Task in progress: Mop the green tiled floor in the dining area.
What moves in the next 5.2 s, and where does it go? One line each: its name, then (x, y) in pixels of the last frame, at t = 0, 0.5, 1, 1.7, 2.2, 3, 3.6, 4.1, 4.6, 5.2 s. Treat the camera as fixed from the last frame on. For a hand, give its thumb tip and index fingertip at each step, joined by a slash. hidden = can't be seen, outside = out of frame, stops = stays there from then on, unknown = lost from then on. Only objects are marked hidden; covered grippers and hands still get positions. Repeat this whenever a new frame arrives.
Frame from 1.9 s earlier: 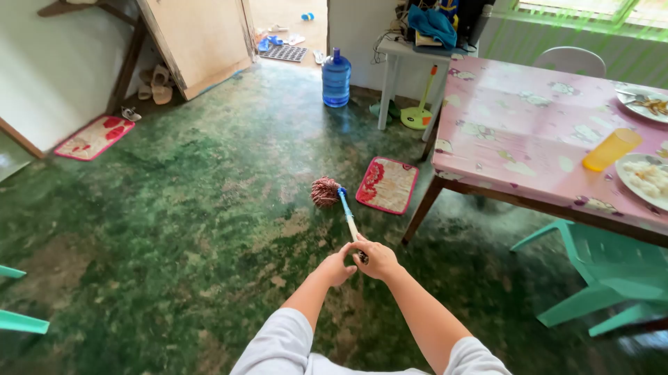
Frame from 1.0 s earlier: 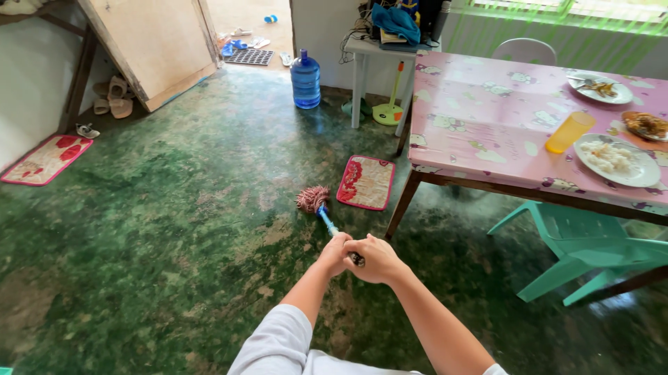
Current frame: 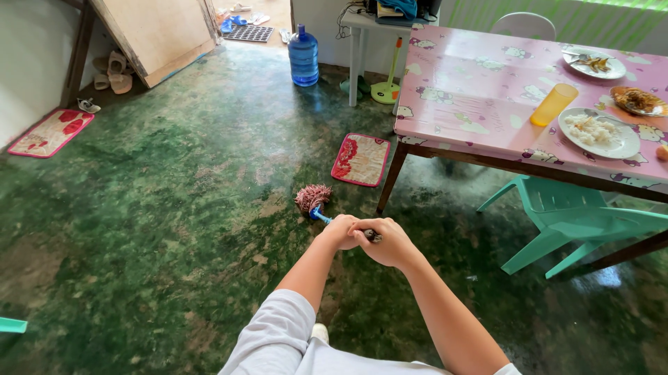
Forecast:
string mop with blue and white handle: (323, 218) (313, 198) (294, 144) (287, 107) (285, 111) (315, 171) (330, 173) (330, 155) (339, 153) (364, 189)
left hand: (361, 236)/(359, 234) (351, 221)/(350, 220) (320, 184)/(319, 180) (303, 156)/(298, 134) (304, 150)/(301, 131) (363, 191)/(357, 193) (377, 186)/(374, 188) (368, 173)/(362, 177) (371, 184)/(364, 185) (410, 210)/(402, 213)
right hand: (356, 234)/(353, 233) (342, 216)/(337, 214) (304, 167)/(301, 164) (294, 134)/(295, 125) (292, 127)/(292, 122) (352, 176)/(351, 173) (366, 163)/(365, 166) (350, 149)/(353, 156) (359, 149)/(361, 161) (416, 179)/(421, 195)

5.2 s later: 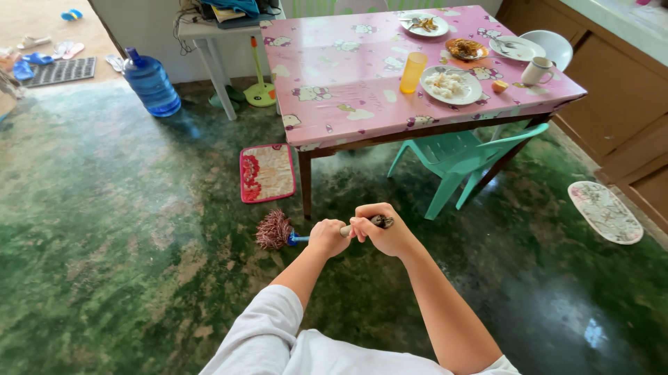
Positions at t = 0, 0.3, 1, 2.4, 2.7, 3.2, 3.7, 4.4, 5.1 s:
string mop with blue and white handle: (302, 239) (352, 251) (395, 235) (388, 145) (397, 139) (409, 157) (452, 213) (457, 229) (413, 211)
left hand: (352, 233)/(345, 237) (397, 248)/(392, 254) (417, 255)/(411, 257) (385, 188)/(379, 168) (392, 185)/(385, 165) (410, 202)/(403, 180) (445, 228)/(446, 232) (456, 241)/(452, 246) (409, 233)/(408, 225)
right hand: (354, 220)/(364, 235) (407, 245)/(420, 259) (437, 278)/(432, 272) (397, 177)/(397, 175) (402, 171)/(402, 165) (431, 196)/(433, 196) (500, 256)/(505, 255) (523, 262)/(523, 259) (448, 248)/(446, 246)

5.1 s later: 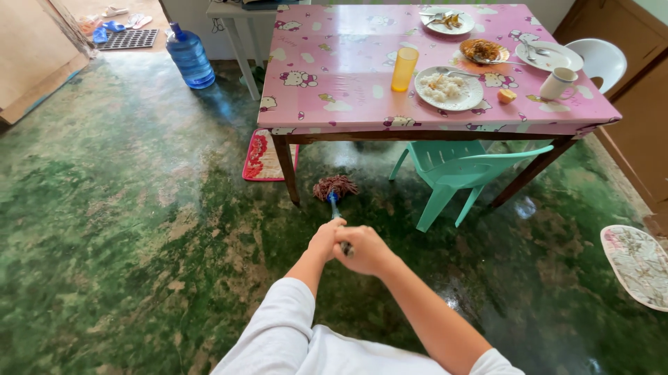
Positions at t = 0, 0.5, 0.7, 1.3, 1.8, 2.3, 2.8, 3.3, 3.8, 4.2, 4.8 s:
string mop with blue and white handle: (334, 207) (334, 214) (336, 231) (336, 340) (292, 350) (235, 267) (213, 229) (217, 252) (238, 316) (247, 371) (234, 364)
left hand: (342, 231)/(346, 224) (343, 248)/(343, 232) (351, 259)/(350, 250) (382, 323)/(373, 317) (336, 336)/(328, 335) (280, 302)/(273, 279) (258, 272)/(245, 242) (263, 285)/(256, 265) (294, 320)/(285, 328) (322, 339)/(315, 343) (307, 335)/(300, 340)
right hand: (336, 248)/(336, 245) (334, 268)/(336, 268) (347, 291)/(352, 292) outside outside (282, 323)/(274, 325) (246, 261)/(240, 258) (248, 309)/(246, 306) outside outside outside

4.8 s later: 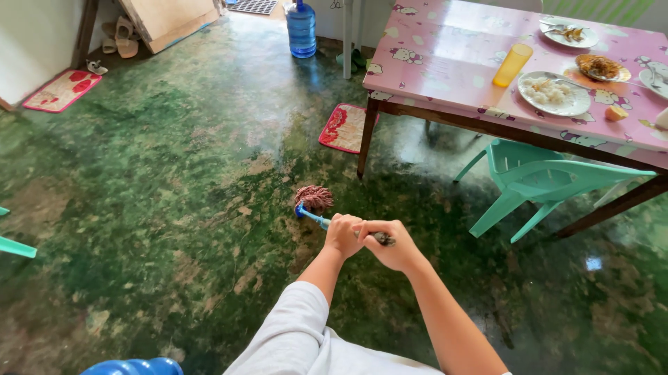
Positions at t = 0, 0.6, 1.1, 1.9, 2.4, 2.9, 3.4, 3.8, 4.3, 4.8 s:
string mop with blue and white handle: (315, 218) (271, 169) (239, 128) (238, 137) (248, 163) (248, 169) (242, 154) (220, 122) (213, 95) (212, 88)
left hand: (367, 231)/(360, 234) (311, 197)/(307, 196) (267, 168)/(266, 150) (262, 169)/(264, 169) (283, 191)/(280, 188) (284, 191)/(278, 186) (269, 173)/(268, 171) (242, 148)/(243, 150) (228, 136)/(227, 123) (229, 127)/(227, 109)
right hand: (367, 240)/(364, 239) (301, 200)/(300, 198) (258, 156)/(257, 153) (247, 173)/(249, 171) (264, 187)/(262, 183) (254, 180)/(253, 173) (250, 164)/(244, 159) (216, 139)/(210, 135) (221, 124)/(215, 115) (219, 113)/(213, 107)

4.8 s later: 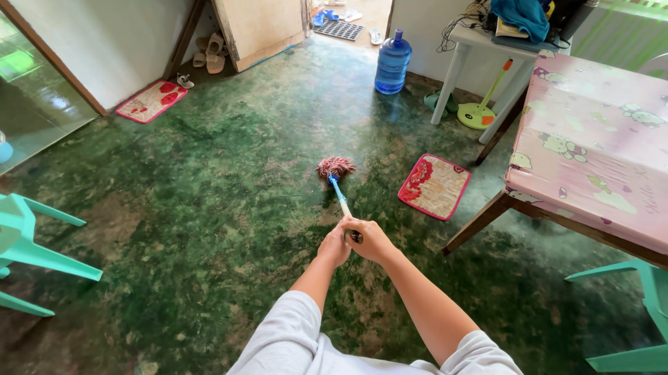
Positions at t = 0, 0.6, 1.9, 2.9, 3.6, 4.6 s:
string mop with blue and white handle: (339, 194) (355, 243) (325, 218) (312, 150) (331, 185) (286, 235)
left hand: (347, 238)/(348, 213) (356, 251)/(362, 255) (324, 237)/(328, 233) (319, 204)/(314, 184) (336, 200)/(342, 205) (334, 247)/(330, 247)
right hand: (348, 237)/(341, 226) (369, 312)/(365, 308) (335, 287)/(326, 284) (321, 191)/(318, 188) (338, 225)/(334, 225) (356, 255)/(349, 258)

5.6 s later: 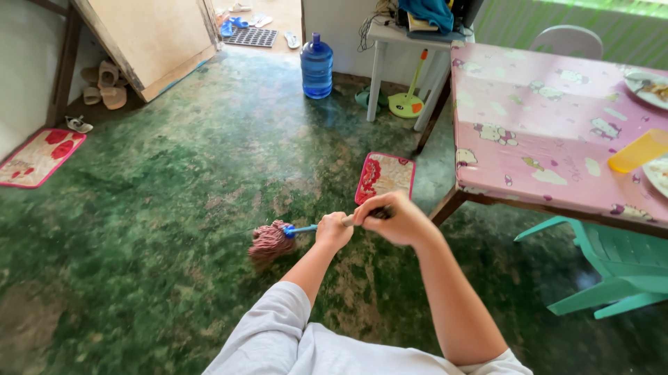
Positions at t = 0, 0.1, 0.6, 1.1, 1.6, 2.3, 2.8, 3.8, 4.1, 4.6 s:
string mop with blue and white handle: (304, 229) (304, 215) (295, 171) (298, 161) (305, 191) (305, 252) (305, 224) (286, 132) (284, 131) (283, 154)
left hand: (352, 218)/(346, 223) (348, 214)/(342, 216) (309, 212)/(305, 189) (305, 214)/(302, 191) (319, 213)/(321, 211) (346, 266)/(341, 261) (336, 237)/(330, 243) (284, 185)/(289, 165) (288, 182)/(289, 161) (296, 176)/(303, 183)
right hand: (365, 223)/(361, 223) (351, 223)/(344, 222) (302, 212)/(290, 198) (308, 209)/(301, 195) (315, 243)/(307, 239) (342, 292)/(334, 287) (321, 267)/(312, 263) (289, 170)/(284, 161) (284, 168)/(280, 162) (275, 188)/(275, 184)

